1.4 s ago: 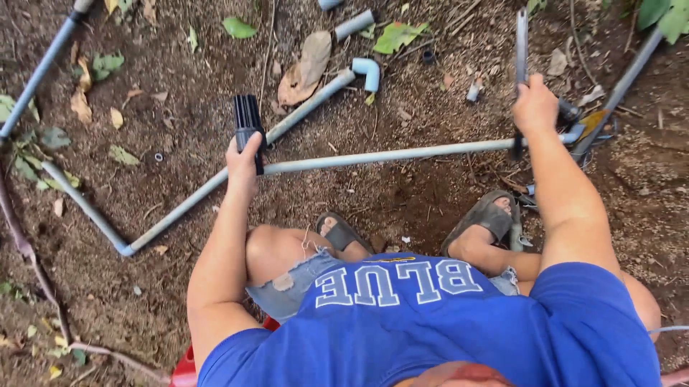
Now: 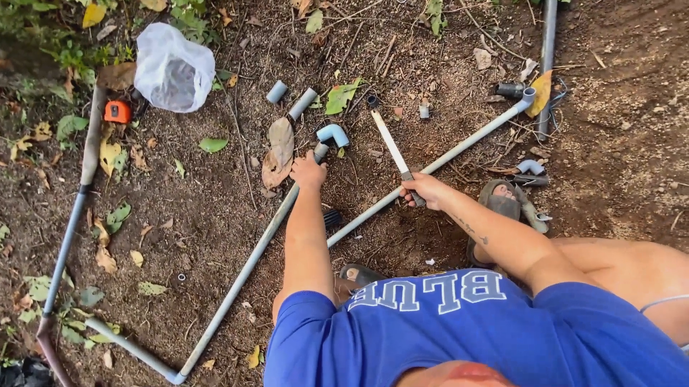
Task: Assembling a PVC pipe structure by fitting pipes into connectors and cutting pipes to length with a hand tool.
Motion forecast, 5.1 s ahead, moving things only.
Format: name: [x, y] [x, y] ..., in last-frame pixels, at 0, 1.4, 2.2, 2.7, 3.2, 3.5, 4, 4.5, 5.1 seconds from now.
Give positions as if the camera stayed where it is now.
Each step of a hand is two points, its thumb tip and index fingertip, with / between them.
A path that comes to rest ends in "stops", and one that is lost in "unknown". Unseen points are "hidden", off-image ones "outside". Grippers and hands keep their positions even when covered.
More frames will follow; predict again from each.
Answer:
hand saw blade: [394, 151] [326, 124] [289, 176] [276, 164] [275, 163] [261, 161] [254, 157] [251, 149] [262, 166]
L-shaped PVC pipe assembly: [248, 269] [206, 310] [196, 301] [203, 303] [204, 304] [202, 312] [204, 314] [210, 308] [202, 313]
left hand: [325, 162]/[309, 152] [268, 187]/[263, 184] [272, 163]/[260, 158] [272, 161]/[273, 156] [281, 161]/[277, 156] [275, 166]/[261, 154] [289, 170]/[273, 160] [294, 170]/[285, 160] [281, 173]/[269, 165]
right hand: [402, 183]/[399, 181] [344, 144]/[344, 152] [340, 209]/[341, 216] [320, 186]/[324, 202] [321, 191]/[327, 205] [329, 201]/[335, 210] [325, 189]/[330, 203] [311, 185]/[315, 196] [323, 200]/[332, 211]

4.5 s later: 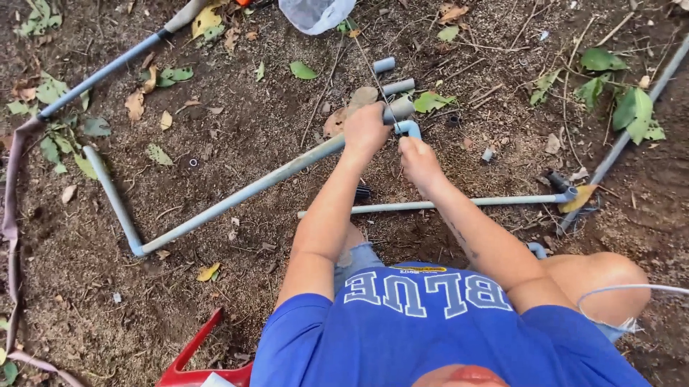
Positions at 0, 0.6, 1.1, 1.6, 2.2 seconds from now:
hand saw blade: [378, 84] [376, 104] [377, 102] [391, 87] [384, 102]
left hand: [388, 127]/[384, 115] [376, 122]/[369, 110] [379, 124]/[372, 111] [397, 126]/[397, 115] [386, 120]/[380, 109]
right hand: [403, 144]/[397, 157] [406, 161]/[401, 177] [413, 163]/[406, 181] [416, 148]/[411, 164] [418, 158]/[410, 172]

